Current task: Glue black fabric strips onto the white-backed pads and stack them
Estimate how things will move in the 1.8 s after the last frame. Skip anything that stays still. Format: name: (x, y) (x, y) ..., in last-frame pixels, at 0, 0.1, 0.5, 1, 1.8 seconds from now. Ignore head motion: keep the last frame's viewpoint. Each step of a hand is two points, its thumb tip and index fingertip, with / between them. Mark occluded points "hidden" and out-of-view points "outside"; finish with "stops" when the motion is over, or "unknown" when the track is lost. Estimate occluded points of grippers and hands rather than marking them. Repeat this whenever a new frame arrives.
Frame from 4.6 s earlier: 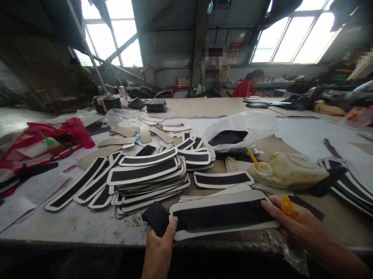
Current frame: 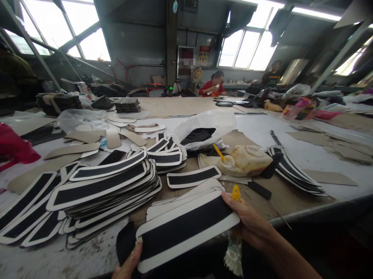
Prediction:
white pad with black strip: (188, 229) (185, 226) (184, 228) (193, 258) (209, 275)
yellow-handled glue brush: (235, 221) (235, 217) (245, 196) (211, 237) (205, 242)
bunch of black fabric strips: hidden (120, 241) (120, 237) (119, 239) (132, 239)
right hand: (220, 193)/(215, 199) (221, 193)/(216, 201) (230, 189)/(229, 198) (201, 258)/(211, 250) (196, 260)/(210, 256)

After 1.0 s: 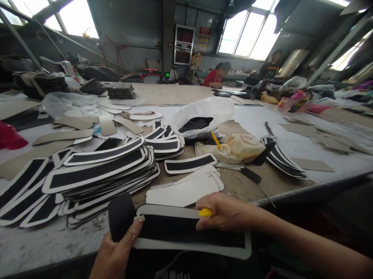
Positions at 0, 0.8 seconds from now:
white pad with black strip: (191, 231) (206, 243)
bunch of black fabric strips: (121, 217) (134, 217)
left hand: (142, 216)/(139, 209) (153, 219)/(149, 210)

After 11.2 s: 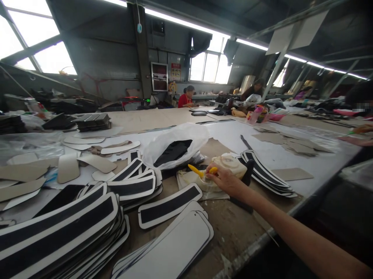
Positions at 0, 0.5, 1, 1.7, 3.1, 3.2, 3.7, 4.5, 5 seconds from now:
yellow-handled glue brush: (212, 171) (222, 168) (240, 180) (181, 254) outside outside outside outside (133, 269)
right hand: (209, 175)/(208, 175) (218, 170)/(218, 170) (231, 178)/(235, 178) (176, 247)/(183, 243) outside outside outside outside outside

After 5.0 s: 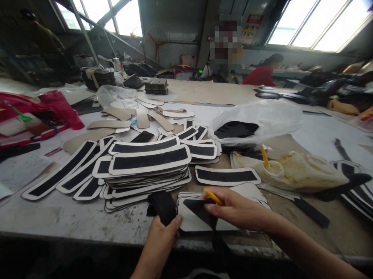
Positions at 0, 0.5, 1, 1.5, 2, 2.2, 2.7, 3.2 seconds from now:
yellow-handled glue brush: (216, 199) (204, 206) (199, 202) (198, 205) (275, 214) (261, 208) (257, 205) (256, 206)
bunch of black fabric strips: (163, 207) (162, 205) (162, 204) (166, 199) (164, 201) (164, 204) (165, 201) (165, 197)
single black fabric strip: (217, 235) (223, 235) (213, 229) (217, 231) (219, 213) (217, 213) (219, 212) (221, 209)
left hand: (182, 213)/(179, 215) (181, 209)/(178, 212) (180, 206)/(180, 213) (186, 206)/(183, 212) (184, 208)/(176, 216) (186, 211)/(176, 216) (186, 208)/(178, 213) (186, 202)/(179, 203)
right hand: (207, 208)/(208, 210) (201, 215)/(201, 220) (193, 207)/(196, 210) (200, 215)/(202, 214) (262, 212)/(266, 220) (256, 208)/(259, 212) (251, 206)/(252, 210) (252, 206)/(252, 209)

